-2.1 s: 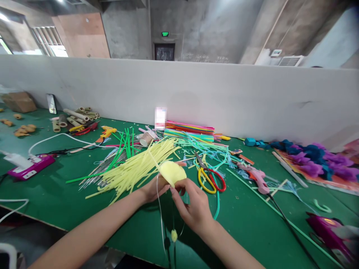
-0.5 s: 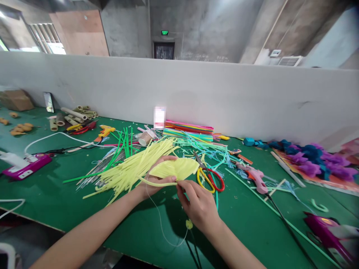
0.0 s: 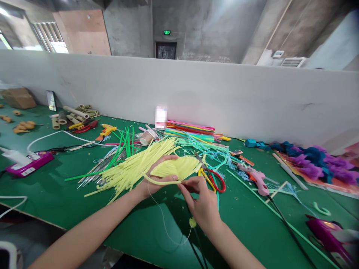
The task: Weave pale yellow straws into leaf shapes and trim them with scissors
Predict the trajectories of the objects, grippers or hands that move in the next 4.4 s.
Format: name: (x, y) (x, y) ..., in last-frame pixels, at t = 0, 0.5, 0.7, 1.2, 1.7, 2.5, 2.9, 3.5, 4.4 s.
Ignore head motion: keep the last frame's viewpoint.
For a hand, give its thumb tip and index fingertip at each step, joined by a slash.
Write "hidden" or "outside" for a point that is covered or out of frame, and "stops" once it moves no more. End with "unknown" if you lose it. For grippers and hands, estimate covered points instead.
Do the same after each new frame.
left hand: (179, 176)/(177, 158) (177, 175)/(177, 158) (177, 176)/(177, 159) (176, 174)/(178, 159) (171, 182)/(179, 157) (177, 183)/(181, 182) (177, 182)/(182, 177) (175, 179)/(177, 181) (169, 168)/(175, 167)
right hand: (182, 187)/(185, 186) (180, 183)/(177, 187) (181, 182)/(178, 187) (180, 182)/(176, 188) (181, 181)/(177, 190) (181, 182)/(178, 188) (184, 179)/(179, 186) (183, 179)/(178, 189) (195, 172)/(199, 165)

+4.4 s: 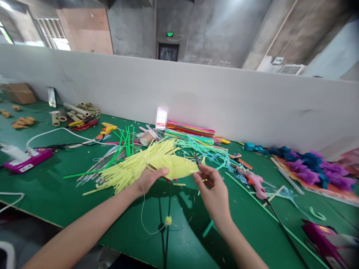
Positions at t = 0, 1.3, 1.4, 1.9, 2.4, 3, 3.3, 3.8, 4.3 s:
pale yellow woven leaf on a green stem: (172, 166) (178, 175) (178, 175) (180, 176) (179, 177) (184, 183) (184, 185) (183, 186) (183, 180)
left hand: (170, 169)/(175, 168) (180, 187)/(185, 186) (179, 186)/(184, 186) (181, 189)/(185, 186) (182, 190)/(185, 185) (188, 198)/(191, 194) (188, 200)/(191, 196) (188, 202)/(192, 198) (187, 195)/(186, 199)
right hand: (195, 174)/(200, 167) (205, 173)/(206, 170) (205, 174)/(206, 170) (207, 172)/(207, 170) (207, 173)/(206, 170) (207, 176)/(203, 175) (206, 177)/(202, 176) (202, 180)/(199, 176) (191, 194)/(195, 178)

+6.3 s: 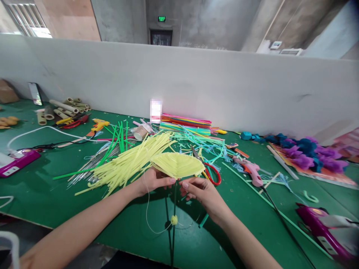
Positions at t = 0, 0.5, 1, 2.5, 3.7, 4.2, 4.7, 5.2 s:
pale yellow woven leaf on a green stem: (177, 165) (179, 158) (178, 157) (190, 167) (187, 167) stops
left hand: (176, 182)/(177, 180) (176, 172)/(176, 176) (175, 171)/(175, 175) (182, 180)/(176, 186) (175, 171)/(175, 170) (162, 157)/(164, 162) (163, 157)/(160, 162) (162, 157)/(158, 159)
right hand: (183, 184)/(181, 186) (178, 186)/(175, 190) (185, 179)/(181, 172) (183, 179)/(183, 177) (182, 179)/(180, 184) stops

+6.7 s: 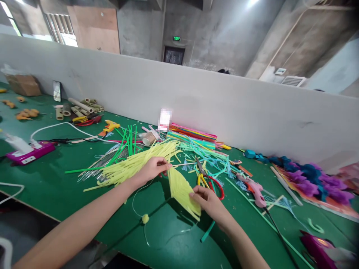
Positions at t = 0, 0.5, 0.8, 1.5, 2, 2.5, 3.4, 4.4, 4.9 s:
pale yellow woven leaf on a green stem: (183, 191) (194, 219) (194, 220) (195, 223) (195, 223) (194, 222) (198, 216) (177, 197) (175, 203)
left hand: (174, 166)/(170, 169) (185, 182)/(180, 185) (186, 183)/(181, 186) (187, 185)/(181, 188) (187, 183)/(181, 187) (184, 188)/(182, 187) (180, 174)/(182, 184) (180, 174)/(178, 184) (184, 183)/(178, 191)
right hand: (189, 192)/(192, 197) (184, 196)/(179, 194) (183, 197)/(180, 194) (181, 195)/(176, 194) (182, 193)/(178, 193) (185, 188)/(183, 192) (198, 182)/(199, 184) (199, 188)/(198, 180) (186, 194)/(184, 191)

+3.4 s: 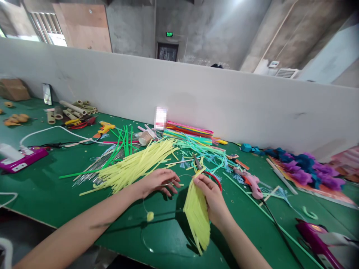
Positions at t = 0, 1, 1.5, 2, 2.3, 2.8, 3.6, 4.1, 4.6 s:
pale yellow woven leaf on a green stem: (196, 212) (174, 195) (173, 201) (173, 200) (173, 201) (171, 201) (172, 198) (171, 198) (173, 190)
left hand: (177, 172)/(179, 181) (177, 172)/(176, 182) (181, 181)/(176, 189) (181, 177)/(182, 185) (181, 179)/(182, 186) (181, 180)/(180, 186) (179, 175)/(180, 181) (178, 174)/(179, 181) (172, 165)/(180, 171)
right hand: (195, 179)/(196, 181) (196, 185)/(195, 177) (183, 192)/(181, 189) (184, 190)/(181, 189) (186, 191)/(179, 190) (182, 195)/(178, 193) (190, 183)/(187, 183) (186, 192)/(185, 192) (191, 185)/(189, 187)

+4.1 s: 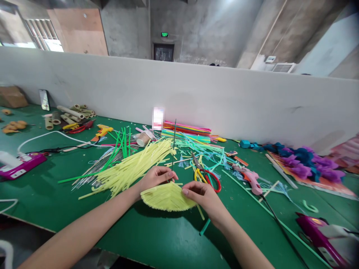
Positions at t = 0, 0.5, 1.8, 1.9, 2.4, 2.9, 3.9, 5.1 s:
pale yellow woven leaf on a green stem: (169, 197) (171, 189) (166, 173) (166, 173) (166, 172) (159, 165) (161, 169) (162, 167)
left hand: (176, 173)/(176, 180) (169, 164)/(178, 170) (179, 178)/(178, 172) (179, 177)/(177, 171) (181, 178)/(179, 172) (174, 170)/(172, 165) (177, 174)/(175, 171) (175, 170)/(174, 169)
right hand: (183, 191)/(183, 191) (188, 184)/(187, 186) (185, 183)/(183, 182) (186, 182)/(184, 181) (183, 184)/(182, 184) (180, 186)/(179, 186) (182, 185)/(177, 187) (179, 191)/(178, 182)

